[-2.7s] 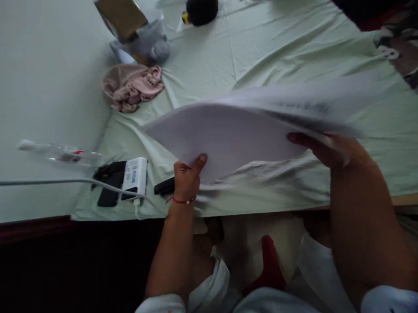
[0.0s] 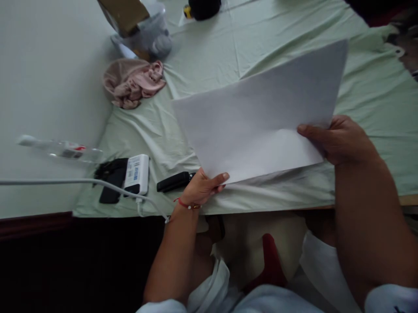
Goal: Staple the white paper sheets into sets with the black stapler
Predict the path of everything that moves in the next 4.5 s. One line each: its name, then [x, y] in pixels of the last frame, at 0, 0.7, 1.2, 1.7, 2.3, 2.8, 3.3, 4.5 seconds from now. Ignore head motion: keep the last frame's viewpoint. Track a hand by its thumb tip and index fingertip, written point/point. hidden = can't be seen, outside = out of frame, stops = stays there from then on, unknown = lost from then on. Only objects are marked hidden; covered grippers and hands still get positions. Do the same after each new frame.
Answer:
stack of white paper sheets: [261, 123] [259, 121] [257, 122] [249, 132] [241, 143] [243, 156] stops
black stapler: [174, 182] [174, 182] [174, 182] [174, 182] [174, 182] [173, 185] [183, 180] [189, 183]
left hand: [233, 174]/[222, 177] [218, 167]/[212, 174] [224, 174]/[223, 185] [191, 175]/[195, 181] [153, 167]/[160, 168] [160, 166]/[163, 165] [175, 166]/[179, 167] [180, 167]/[187, 169]
right hand: [295, 129]/[304, 129] [285, 141]/[293, 139] [286, 136]/[292, 140] unknown

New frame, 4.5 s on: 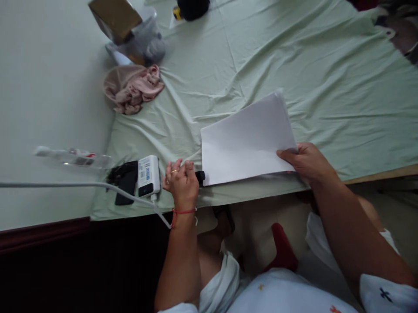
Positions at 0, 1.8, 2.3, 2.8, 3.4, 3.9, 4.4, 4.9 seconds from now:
stack of white paper sheets: [247, 144] [257, 143] [276, 130] [289, 120] [279, 125] [281, 124] [279, 131] [281, 125]
black stapler: [199, 177] [182, 174] stops
left hand: [189, 163]/[195, 165] [218, 155]/[217, 156] [228, 151]/[224, 162] [236, 152]/[228, 165] [224, 152]/[221, 167] [223, 150]/[223, 165] [232, 160]/[226, 160] [232, 160]/[217, 156]
right hand: [271, 152]/[284, 160] [300, 142]/[301, 147] [322, 134]/[326, 138] [329, 130]/[335, 130] [318, 133]/[325, 134] [321, 129]/[325, 132] [319, 131]/[326, 135] [322, 130]/[329, 132]

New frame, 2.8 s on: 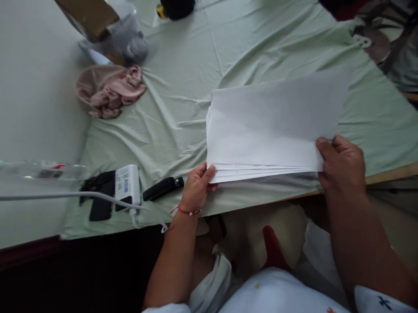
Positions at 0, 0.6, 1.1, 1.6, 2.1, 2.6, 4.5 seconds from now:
stack of white paper sheets: [272, 130] [262, 134] [264, 134] [263, 140] [265, 134] [259, 143] [247, 148]
left hand: [218, 163]/[213, 175] [206, 164]/[205, 177] [205, 161]/[207, 176] [215, 171]/[210, 170] [216, 170]/[201, 165] [215, 165]/[210, 168] [203, 171]/[191, 161]
right hand: [310, 139]/[316, 140] [300, 142]/[307, 143] [303, 138]/[308, 141] [302, 140]/[309, 144] [305, 139]/[312, 141] unknown

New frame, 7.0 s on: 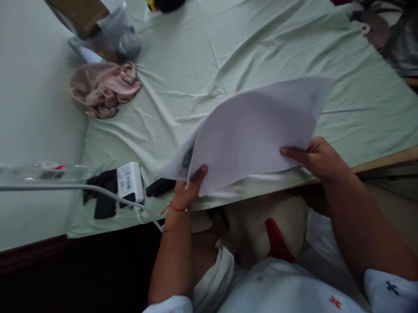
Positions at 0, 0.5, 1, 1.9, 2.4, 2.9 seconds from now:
stack of white paper sheets: [251, 136] [239, 136] [241, 135] [233, 152] [232, 144] [225, 154]
left hand: [207, 166]/[199, 158] [207, 165]/[203, 158] [209, 168]/[203, 157] [200, 173]/[201, 176] [163, 178]/[167, 176] unknown
right hand: [279, 150]/[282, 150] [277, 146]/[281, 150] [279, 146]/[286, 146] [265, 159]/[277, 165] [260, 154]/[269, 161] [251, 158]/[263, 167]

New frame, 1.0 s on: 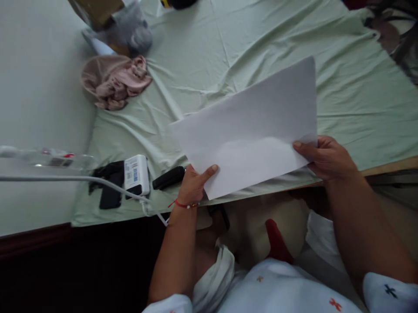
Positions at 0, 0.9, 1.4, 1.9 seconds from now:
stack of white paper sheets: [251, 132] [242, 149] [241, 142] [233, 151]
left hand: [218, 164]/[211, 153] [209, 168]/[208, 171] [171, 171]/[175, 170] unknown
right hand: [290, 145]/[296, 146] [274, 158]/[285, 164] [269, 153]/[278, 160] [260, 157]/[272, 166]

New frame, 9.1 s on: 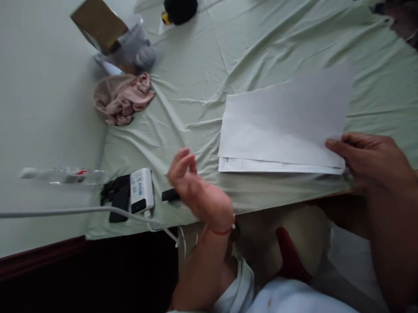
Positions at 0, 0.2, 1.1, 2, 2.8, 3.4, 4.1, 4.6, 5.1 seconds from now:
stack of white paper sheets: [284, 127] [290, 119] [284, 120] [272, 139] [281, 130] [274, 130] [285, 162] [271, 131] [276, 125]
right hand: [320, 144]/[327, 148] [327, 140]/[337, 142] [322, 139]/[330, 139] [318, 146]/[320, 144] [309, 148]/[318, 129] [303, 152]/[311, 148] [299, 160]/[309, 152] [301, 151]/[306, 151] [310, 143]/[313, 141]

